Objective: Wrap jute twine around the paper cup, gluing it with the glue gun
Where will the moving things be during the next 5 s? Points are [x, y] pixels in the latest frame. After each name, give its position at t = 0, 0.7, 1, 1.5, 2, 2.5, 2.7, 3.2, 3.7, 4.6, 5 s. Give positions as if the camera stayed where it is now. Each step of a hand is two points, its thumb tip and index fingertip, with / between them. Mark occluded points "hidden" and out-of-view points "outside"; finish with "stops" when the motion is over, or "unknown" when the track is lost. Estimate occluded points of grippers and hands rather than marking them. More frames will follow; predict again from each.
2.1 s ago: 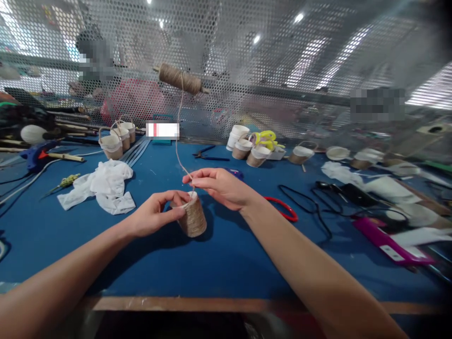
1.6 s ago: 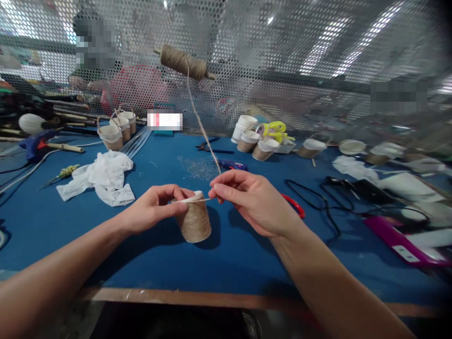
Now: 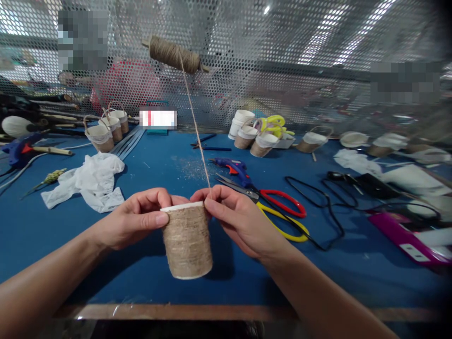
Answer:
twine-wrapped paper cup: [188, 241] [189, 231] [195, 217] [191, 215] [207, 193] [190, 226] [189, 230] [188, 230] [189, 234] [176, 326] [183, 239]
jute twine strand: [196, 130] [197, 130] [194, 127] [187, 130] [201, 126] [190, 130] [188, 133] [185, 135] [186, 134] [192, 157] [182, 138]
left hand: [169, 215]/[166, 218] [174, 210]/[178, 209] [159, 173]/[162, 179] [174, 204]/[172, 194] [176, 202]/[181, 200] [199, 214]/[191, 210] [194, 214]/[188, 216] [191, 211]/[187, 217] [194, 220]/[186, 224] [189, 297]/[181, 287] [186, 221]/[175, 223]
right hand: [203, 200]/[211, 207] [205, 201]/[216, 203] [207, 194]/[214, 198] [207, 199]/[212, 201] [226, 177]/[230, 179] [200, 204]/[205, 208] [197, 208]/[200, 213] [194, 209]/[200, 213] [185, 140]/[187, 154] [214, 262]/[207, 284] [200, 161]/[200, 155]

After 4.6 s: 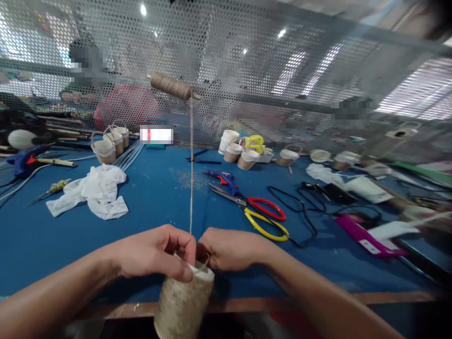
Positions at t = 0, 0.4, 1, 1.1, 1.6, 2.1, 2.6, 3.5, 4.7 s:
twine-wrapped paper cup: [184, 303] [185, 236] [183, 230] [182, 229] [183, 213] stops
blue hot glue gun: [225, 179] [227, 171] [228, 163] [241, 166] [235, 208] [233, 216] [231, 212] [233, 216] [235, 210]
jute twine strand: [192, 168] [182, 152] stops
left hand: [193, 279]/[186, 273] [187, 221]/[177, 224] [181, 218]/[174, 223] [180, 219]/[172, 221] [178, 204]/[173, 210] [180, 204]/[174, 209] [180, 205]/[178, 203] [179, 208]/[184, 197] [177, 210]/[184, 198]
right hand: [210, 261]/[205, 279] [196, 172]/[195, 167] [226, 173]/[226, 171] [228, 176]/[229, 177] [219, 220]/[218, 222] [221, 222]/[219, 226] [224, 221]/[220, 220] stops

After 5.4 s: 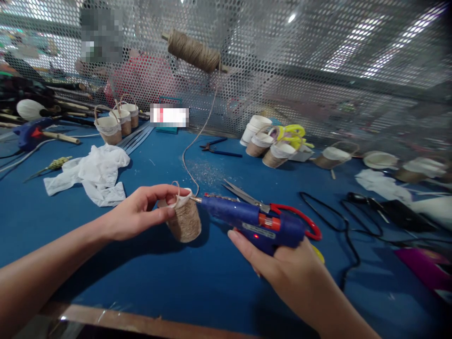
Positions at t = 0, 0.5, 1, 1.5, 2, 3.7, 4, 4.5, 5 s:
blue hot glue gun: [257, 223] [258, 224] [257, 225] [248, 242] [255, 224] [256, 225] [256, 230] [247, 241] [257, 227]
right hand: [237, 236]/[232, 238] [241, 231]/[229, 231] [246, 236]/[232, 237] [232, 240]/[221, 245] [239, 225]/[233, 229] [235, 232]/[226, 236] [244, 245]/[228, 238] [225, 237]/[218, 247] [246, 239]/[227, 235]

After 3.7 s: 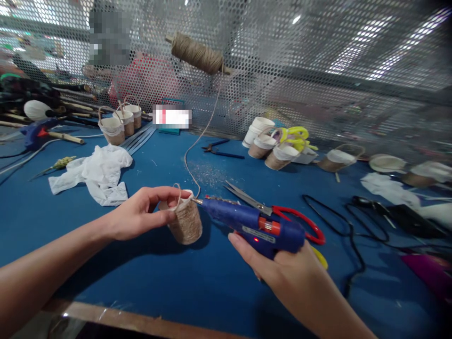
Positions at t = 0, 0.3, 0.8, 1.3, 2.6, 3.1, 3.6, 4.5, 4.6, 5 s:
twine-wrapped paper cup: [186, 220] [185, 220] [183, 221] [185, 220] [186, 222] [187, 227] [185, 222] [178, 247] [177, 249] [176, 253]
blue hot glue gun: [257, 227] [256, 232] [247, 243] [257, 229] [250, 169] [247, 180] stops
left hand: [180, 215]/[192, 197] [181, 214]/[193, 197] [181, 214]/[193, 196] [181, 214]/[192, 198] [180, 216]/[192, 203] [180, 225]/[196, 211] [180, 216]/[191, 209] [181, 221]/[192, 207] [180, 220]/[191, 206] [174, 219]/[190, 202]
right hand: [235, 234]/[227, 238] [244, 247]/[229, 239] [226, 238]/[218, 248] [247, 241]/[228, 236] [242, 171]/[241, 171] [182, 165]/[171, 179] [196, 202]/[203, 208] [209, 227]/[211, 223] [209, 228]/[207, 222] [204, 235]/[201, 234]

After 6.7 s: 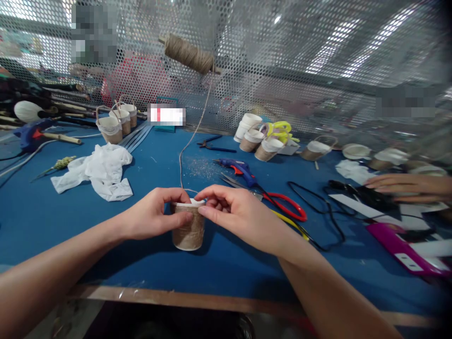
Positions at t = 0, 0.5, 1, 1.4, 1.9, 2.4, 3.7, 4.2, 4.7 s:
twine-wrapped paper cup: [188, 226] [188, 226] [185, 226] [185, 226] [191, 218] [191, 218] [190, 201] stops
blue hot glue gun: [241, 169] [241, 169] [241, 169] [241, 169] [240, 168] [255, 162] [246, 209] stops
left hand: [193, 216]/[189, 217] [192, 215]/[189, 217] [191, 208]/[187, 214] [190, 209]/[183, 213] [190, 204]/[182, 208] [190, 204]/[182, 209] [186, 194]/[180, 196] stops
right hand: [201, 207]/[196, 206] [202, 206]/[199, 205] [197, 206]/[193, 208] [200, 166]/[191, 165] [241, 166]/[241, 164] [244, 174]/[244, 174] [228, 219]/[229, 220] [231, 215]/[235, 219] [231, 213]/[234, 220]

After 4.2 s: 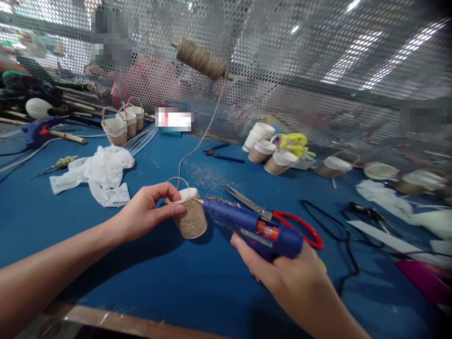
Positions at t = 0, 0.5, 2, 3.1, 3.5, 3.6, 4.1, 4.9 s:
right hand: [235, 237]/[239, 243] [235, 235]/[238, 244] [236, 235]/[235, 243] [234, 242]/[232, 245] [231, 240]/[230, 249] [233, 241]/[231, 250] [236, 236]/[247, 257] [239, 240]/[233, 245]

